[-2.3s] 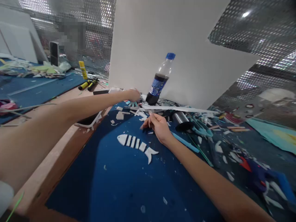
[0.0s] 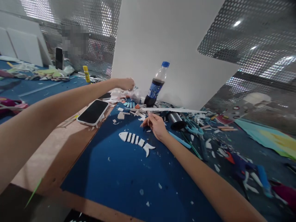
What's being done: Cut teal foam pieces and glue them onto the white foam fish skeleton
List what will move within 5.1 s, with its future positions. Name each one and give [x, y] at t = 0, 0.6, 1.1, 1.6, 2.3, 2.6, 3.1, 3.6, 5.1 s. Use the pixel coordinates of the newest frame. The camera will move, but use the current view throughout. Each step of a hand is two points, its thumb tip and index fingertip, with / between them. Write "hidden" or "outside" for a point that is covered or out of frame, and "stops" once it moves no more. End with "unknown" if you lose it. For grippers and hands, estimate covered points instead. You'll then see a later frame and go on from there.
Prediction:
small slim teal tool: hidden hidden [147, 100] [135, 113] [137, 114] [138, 114] hidden hidden hidden
left hand: [130, 88]/[128, 90] [132, 88]/[132, 90] [139, 102]/[140, 103] [136, 120]/[135, 121] [135, 118]/[135, 119] [136, 114]/[134, 117] [135, 117]/[132, 120] [133, 122]/[131, 121] [132, 125]/[132, 126]

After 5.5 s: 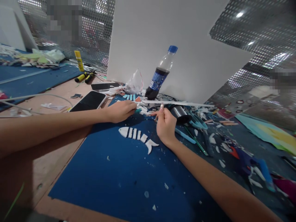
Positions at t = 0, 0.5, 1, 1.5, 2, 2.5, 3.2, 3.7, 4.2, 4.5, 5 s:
small slim teal tool: [138, 111] [138, 112] [138, 113] [139, 113] [140, 110] [141, 112] [141, 112] [141, 112] [141, 108] [146, 108] [147, 105]
left hand: [134, 110]/[133, 112] [134, 112]/[135, 113] [135, 120]/[134, 116] [138, 114]/[135, 117] [140, 111]/[136, 116] [141, 112]/[136, 117] [141, 112]/[138, 118] [142, 113]/[139, 119] [138, 109]/[135, 114] [140, 107]/[137, 112] [142, 104]/[139, 109]
right hand: [161, 108]/[157, 119] [162, 107]/[157, 117] [161, 106]/[156, 118] [161, 105]/[156, 116] [148, 117]/[145, 125] [147, 118]/[145, 126] [147, 118]/[145, 127] [146, 117]/[145, 125] [146, 115]/[144, 125] [151, 112]/[140, 121] [154, 109]/[139, 114]

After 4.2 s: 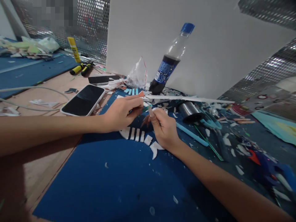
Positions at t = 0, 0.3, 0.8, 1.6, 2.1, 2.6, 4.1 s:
small slim teal tool: [145, 105] [151, 105] [153, 102] [151, 100] hidden hidden [145, 101]
left hand: [141, 107]/[137, 113] [144, 105]/[140, 110] [147, 101]/[143, 106] [146, 101]/[142, 104] [139, 114]/[138, 107] [140, 117]/[137, 118] [142, 105]/[139, 106]
right hand: [151, 114]/[148, 125] [158, 111]/[144, 121] [162, 107]/[142, 113] [155, 104]/[154, 112] [160, 102]/[158, 111] [161, 103]/[159, 111] [165, 102]/[162, 112]

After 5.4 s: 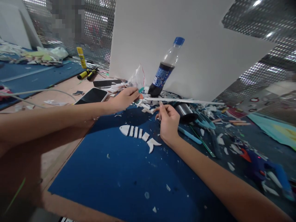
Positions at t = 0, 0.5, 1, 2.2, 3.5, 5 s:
small slim teal tool: [141, 91] [141, 104] [143, 106] [143, 108] [144, 106] [142, 105]
left hand: [140, 92]/[135, 100] [141, 104]/[138, 111] [142, 107]/[138, 114] [144, 108]/[140, 116] [143, 107]/[138, 114] [142, 106]/[139, 114]
right hand: [160, 103]/[158, 112] [152, 110]/[150, 117] [149, 113]/[149, 120] [148, 112]/[149, 120] [149, 108]/[149, 115] [149, 109]/[153, 119]

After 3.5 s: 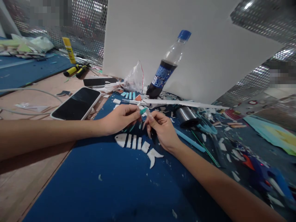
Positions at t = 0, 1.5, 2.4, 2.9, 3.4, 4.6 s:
small slim teal tool: [143, 111] [141, 110] [141, 110] [141, 111] [142, 116] [139, 106]
left hand: [142, 112]/[137, 121] [141, 112]/[138, 120] [141, 111]/[138, 120] [141, 111]/[137, 120] [144, 115]/[139, 120] [136, 107]/[131, 112]
right hand: [149, 114]/[149, 122] [150, 116]/[155, 127] [149, 117]/[155, 128] [149, 117]/[155, 128] [147, 116]/[153, 128] [148, 114]/[146, 122]

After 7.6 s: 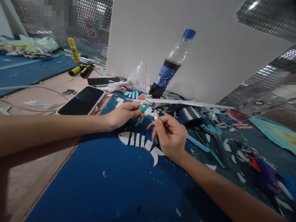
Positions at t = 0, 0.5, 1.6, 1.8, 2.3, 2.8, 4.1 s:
small slim teal tool: [144, 109] [145, 109] [143, 110] [137, 119] [137, 119] [137, 119] hidden
left hand: [144, 111]/[141, 117] [145, 111]/[141, 117] [138, 110]/[135, 110] [134, 115]/[133, 109] [134, 114]/[135, 110] [134, 120]/[127, 119] [135, 123]/[134, 122]
right hand: [155, 120]/[154, 128] [155, 118]/[154, 127] [153, 112]/[152, 123] [155, 110]/[154, 122] [156, 110]/[155, 121] [155, 110]/[155, 121] [164, 108]/[161, 118]

